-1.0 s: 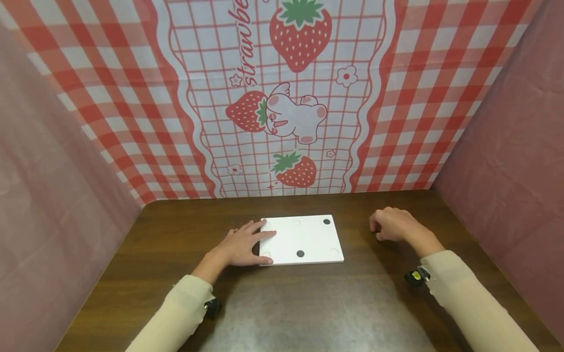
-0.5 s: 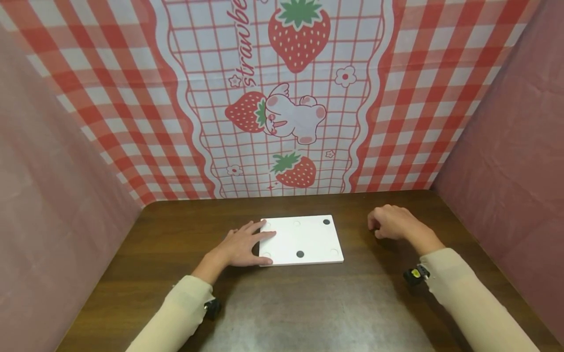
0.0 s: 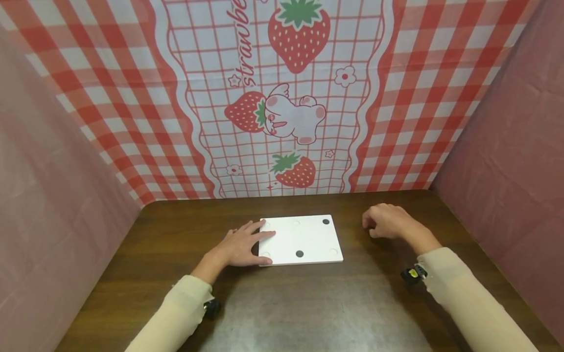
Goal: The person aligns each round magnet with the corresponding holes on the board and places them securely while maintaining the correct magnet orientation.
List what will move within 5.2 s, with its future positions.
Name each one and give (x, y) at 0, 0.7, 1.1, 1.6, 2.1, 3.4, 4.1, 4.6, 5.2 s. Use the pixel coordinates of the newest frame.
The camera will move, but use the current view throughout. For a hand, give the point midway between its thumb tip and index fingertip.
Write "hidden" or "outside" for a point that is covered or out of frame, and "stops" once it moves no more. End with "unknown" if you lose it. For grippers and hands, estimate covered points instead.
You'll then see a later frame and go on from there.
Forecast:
round black magnet: (370, 227) (359, 229) (353, 232) (347, 234) (341, 239) (334, 248) stops
right hand: (373, 231) (362, 234) (357, 236) (351, 238) (347, 241) (338, 251) stops

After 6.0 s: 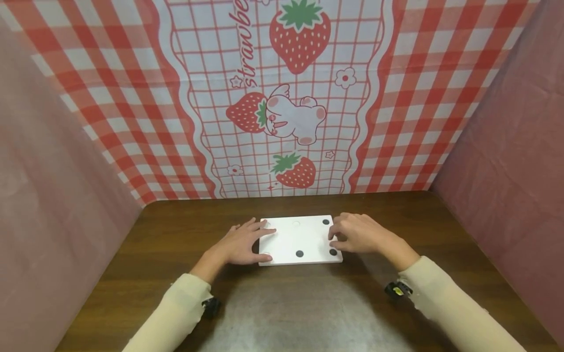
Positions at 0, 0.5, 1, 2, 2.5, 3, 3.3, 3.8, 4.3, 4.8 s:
left hand: (279, 243) (275, 246) (272, 247) (264, 250) (260, 250) (257, 253) stops
right hand: (336, 243) (337, 237) (335, 233) (328, 233) (327, 236) stops

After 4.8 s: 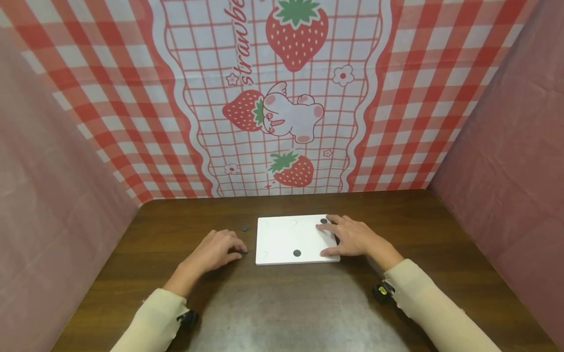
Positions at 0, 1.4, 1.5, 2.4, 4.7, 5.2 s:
round black magnet: (240, 253) (240, 249) (240, 248) (252, 249) (264, 255) (269, 251)
left hand: (252, 254) (249, 251) (249, 250) (260, 250) (272, 254) (275, 248)

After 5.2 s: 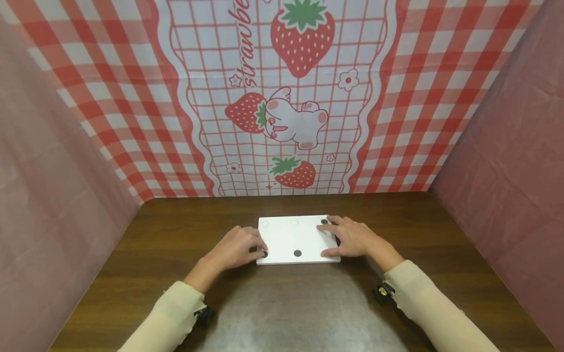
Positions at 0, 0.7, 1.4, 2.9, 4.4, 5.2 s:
left hand: (271, 252) (266, 242) (259, 234) (254, 229) stops

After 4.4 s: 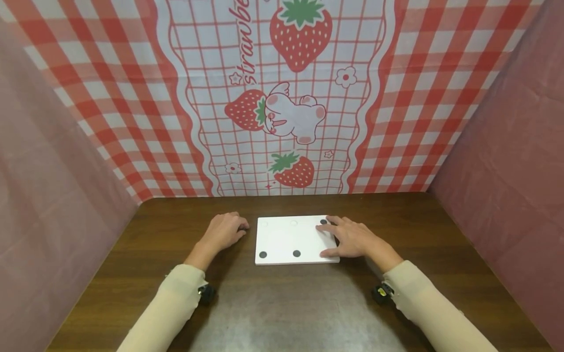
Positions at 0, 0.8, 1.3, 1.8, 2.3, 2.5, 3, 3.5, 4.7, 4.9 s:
round black magnet: (244, 229) (242, 226) (250, 223) (256, 222) (263, 223) (266, 222) (273, 220) (280, 219) (290, 219) (291, 220)
left hand: (254, 228) (252, 226) (257, 223) (262, 224) (271, 225) (274, 224) (280, 222) (287, 221) (298, 221) (300, 221)

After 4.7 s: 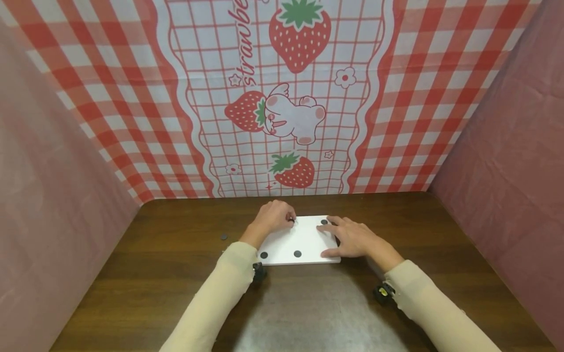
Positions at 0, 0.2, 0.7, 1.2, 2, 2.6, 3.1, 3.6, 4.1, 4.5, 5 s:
left hand: (299, 221) (301, 221) (302, 222) (302, 222) (297, 220) (289, 219) (283, 220) (280, 222) (272, 225) (263, 227) (253, 227)

